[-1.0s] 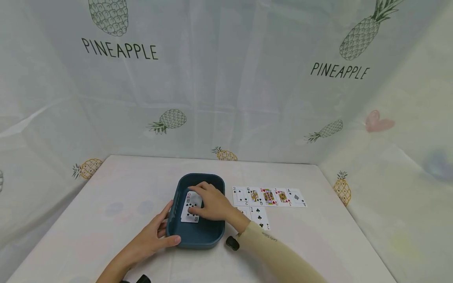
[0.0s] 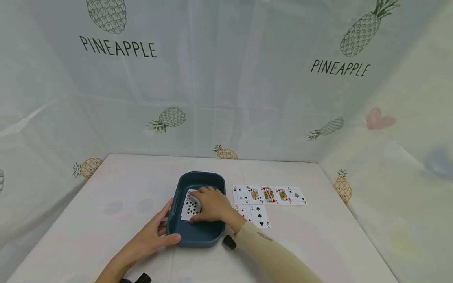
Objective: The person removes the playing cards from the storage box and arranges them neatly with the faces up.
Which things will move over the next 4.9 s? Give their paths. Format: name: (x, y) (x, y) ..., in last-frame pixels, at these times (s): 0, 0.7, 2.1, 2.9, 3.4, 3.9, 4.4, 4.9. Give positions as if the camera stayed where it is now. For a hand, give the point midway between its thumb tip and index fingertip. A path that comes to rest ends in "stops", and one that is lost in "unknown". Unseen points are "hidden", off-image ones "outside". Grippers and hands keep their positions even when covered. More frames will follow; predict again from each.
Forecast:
ten of spades playing card: (191, 208) (192, 210) (191, 210) (195, 207) (230, 204) (268, 219) (279, 218) (278, 217)
right hand: (188, 209) (191, 213) (191, 211) (193, 209) (230, 207) (269, 222) (281, 221) (281, 220)

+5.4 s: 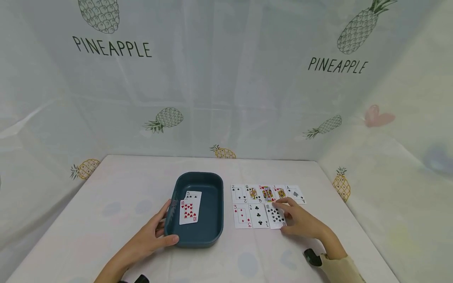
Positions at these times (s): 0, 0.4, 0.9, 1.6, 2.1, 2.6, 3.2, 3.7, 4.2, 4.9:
right hand: (280, 220) (280, 220) (279, 221) (278, 221) (271, 209) (222, 201) (188, 202) (184, 210) (186, 214) (185, 216)

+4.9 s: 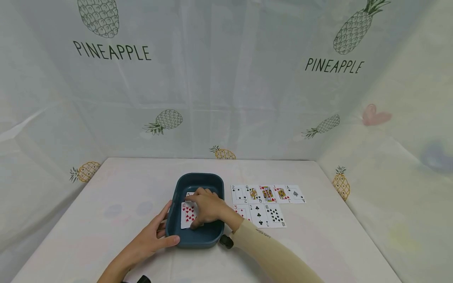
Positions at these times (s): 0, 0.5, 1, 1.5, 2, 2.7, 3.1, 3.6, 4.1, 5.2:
ten of hearts playing card: (189, 215) (187, 210) (187, 204) (189, 201) (216, 195) (267, 202) (284, 205) (292, 214) stops
right hand: (186, 216) (183, 213) (182, 207) (185, 203) (213, 198) (267, 205) (285, 208) (293, 217) (293, 220) (292, 221)

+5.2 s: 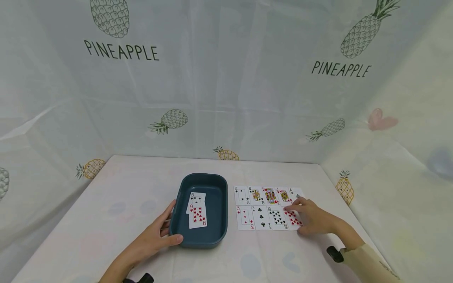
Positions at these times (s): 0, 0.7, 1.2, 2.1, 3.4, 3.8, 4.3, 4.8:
right hand: (295, 224) (295, 224) (294, 224) (232, 199) (193, 207) (192, 214) stops

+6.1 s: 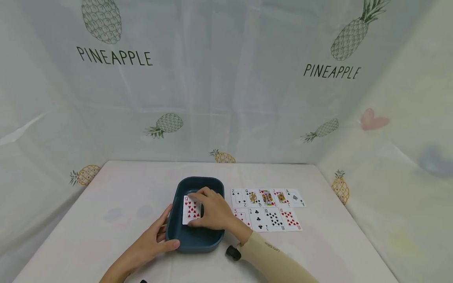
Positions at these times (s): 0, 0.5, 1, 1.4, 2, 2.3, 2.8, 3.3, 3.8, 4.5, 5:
nine of hearts playing card: (192, 210) (202, 203) (240, 197) (266, 199) (294, 204) (302, 206) (305, 213) (305, 217) stops
right hand: (187, 212) (198, 206) (238, 200) (266, 203) (295, 207) (305, 210) (307, 217) (306, 222) (305, 224) stops

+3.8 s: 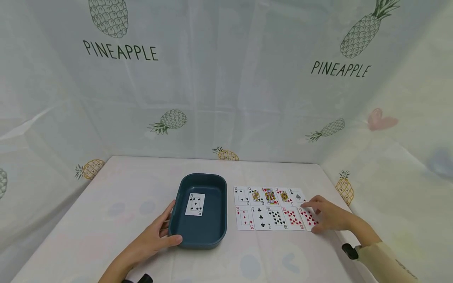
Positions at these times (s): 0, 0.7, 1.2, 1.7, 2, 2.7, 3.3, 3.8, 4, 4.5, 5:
right hand: (309, 224) (308, 225) (307, 225) (293, 209) (260, 195) (204, 192) (193, 199) (193, 205) stops

